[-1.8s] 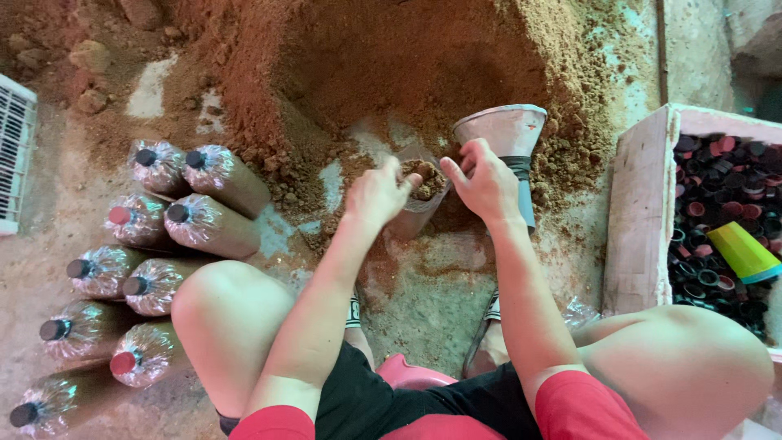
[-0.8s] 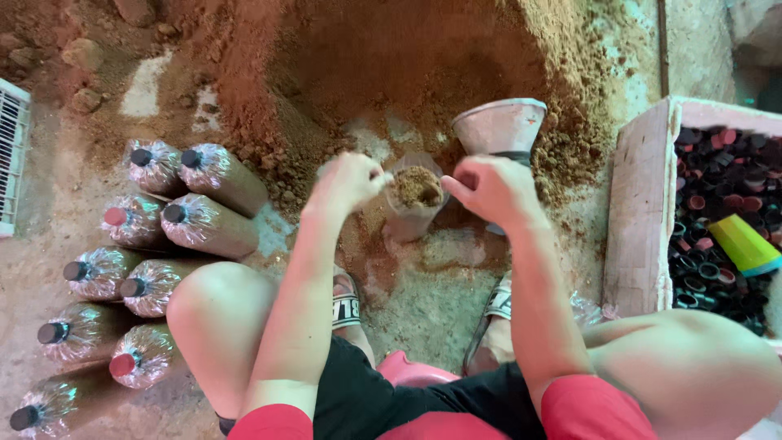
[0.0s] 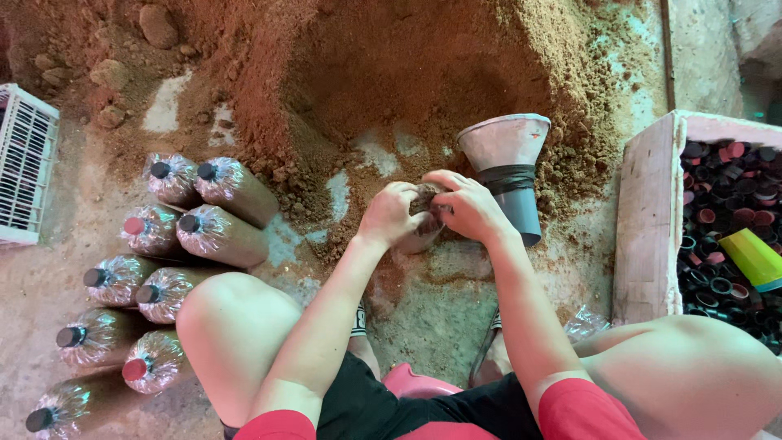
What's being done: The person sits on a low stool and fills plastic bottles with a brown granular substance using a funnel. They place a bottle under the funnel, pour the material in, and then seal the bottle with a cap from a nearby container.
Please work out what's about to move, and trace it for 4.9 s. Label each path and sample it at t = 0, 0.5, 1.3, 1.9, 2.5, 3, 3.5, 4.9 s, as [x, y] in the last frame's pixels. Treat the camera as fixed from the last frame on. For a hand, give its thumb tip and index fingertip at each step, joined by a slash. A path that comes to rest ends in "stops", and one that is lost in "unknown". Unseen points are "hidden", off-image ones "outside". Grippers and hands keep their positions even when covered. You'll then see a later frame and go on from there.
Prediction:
clear plastic bag filled with brown sawdust: [423, 216] [426, 221] [415, 218] [419, 218] [412, 201] [417, 221] [418, 232] [440, 222]
left hand: [424, 216]/[418, 201] [421, 209]/[417, 209] [421, 229]/[395, 176] [411, 202]/[417, 192] [408, 189]/[408, 199] [409, 210]/[411, 215] [403, 210]/[412, 197] [438, 232]/[437, 223]
right hand: [441, 211]/[435, 207] [436, 206]/[433, 205] [422, 196]/[425, 200] [417, 197]/[420, 200] [420, 184]/[422, 196] [419, 205]/[421, 214] [434, 211]/[434, 206] [455, 201]/[459, 192]

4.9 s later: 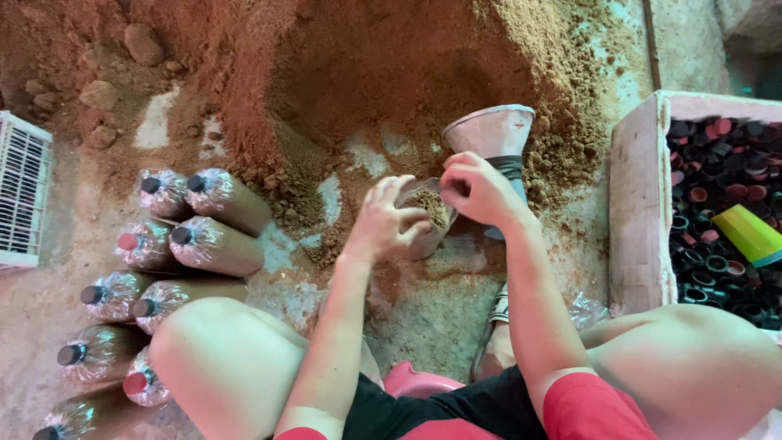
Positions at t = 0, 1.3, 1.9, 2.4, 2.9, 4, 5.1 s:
clear plastic bag filled with brown sawdust: [426, 218] [423, 214] [404, 220] [400, 218] [404, 221] [399, 209] [405, 221]
left hand: [426, 227]/[425, 219] [416, 200]/[412, 196] [385, 201]/[386, 200] [418, 222]/[376, 167] [400, 211]/[407, 202] [402, 204]/[398, 194] [413, 215]/[409, 204]
right hand: [440, 196]/[443, 186] [428, 192]/[433, 188] [399, 206]/[398, 175] [404, 199]/[413, 202] [400, 200]/[404, 210] [400, 182]/[399, 196] [404, 185]/[407, 164]

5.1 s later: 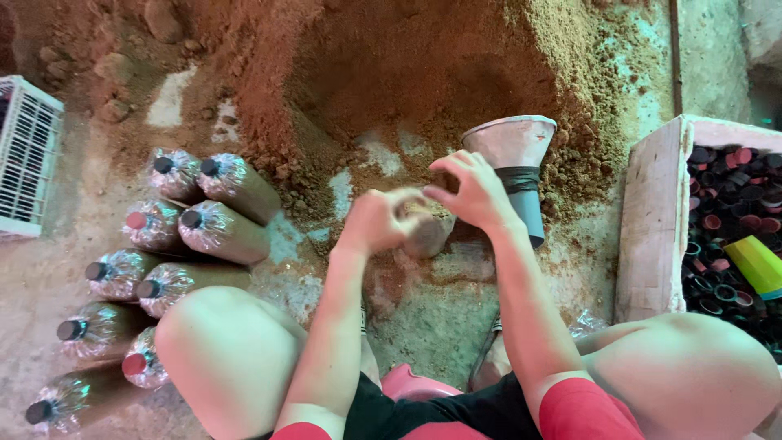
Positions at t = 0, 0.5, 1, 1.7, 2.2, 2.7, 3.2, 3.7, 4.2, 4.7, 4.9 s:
clear plastic bag filled with brown sawdust: [423, 225] [426, 221] [430, 218] [425, 223] [421, 224] [415, 211] [419, 224] [418, 207] [421, 220] [426, 236] [428, 232]
left hand: [432, 219]/[428, 208] [388, 210]/[392, 210] [435, 230]/[429, 213] [415, 206]/[410, 207] [421, 208]/[425, 193] [417, 202]/[416, 200] [416, 218]/[412, 217] [417, 197]/[412, 198] [417, 209]/[419, 211] [434, 247]/[430, 223] [416, 240]/[420, 239]
right hand: [426, 188]/[431, 168] [466, 190]/[467, 191] [431, 235]/[436, 206] [427, 203]/[430, 200] [426, 198]/[431, 205] [417, 191]/[422, 202] [421, 207]/[426, 215] [423, 184]/[425, 197] [422, 204]/[425, 210] [421, 197]/[424, 176] [439, 192]/[441, 194]

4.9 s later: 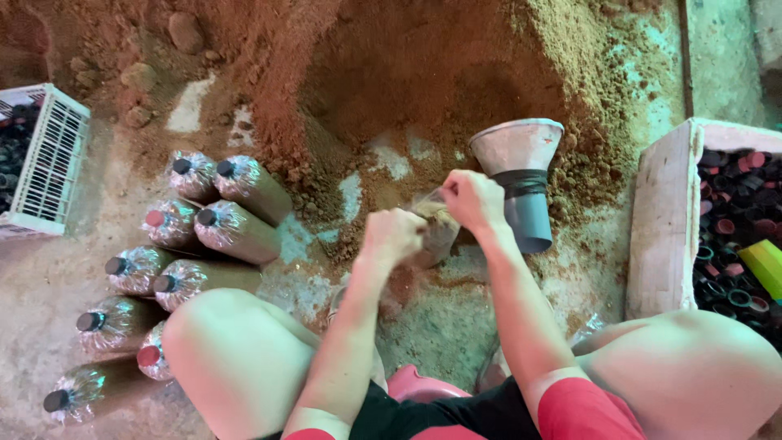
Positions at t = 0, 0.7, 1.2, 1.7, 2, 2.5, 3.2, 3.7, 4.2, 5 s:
left hand: [420, 238]/[425, 236] [450, 245]/[441, 209] [432, 217]/[433, 214] [430, 214]/[423, 204] [430, 213]/[429, 197] [431, 212]/[435, 196] [449, 244]/[433, 196] [437, 224]/[447, 206] [448, 229]/[456, 211] [430, 207]/[431, 214]
right hand: [444, 190]/[445, 192] [452, 244]/[446, 216] [447, 213]/[447, 213] [439, 207]/[442, 195] [442, 207]/[443, 193] [444, 207]/[445, 195] [434, 209]/[438, 214] [427, 216]/[430, 218] [440, 212]/[444, 216] [421, 207]/[416, 194]

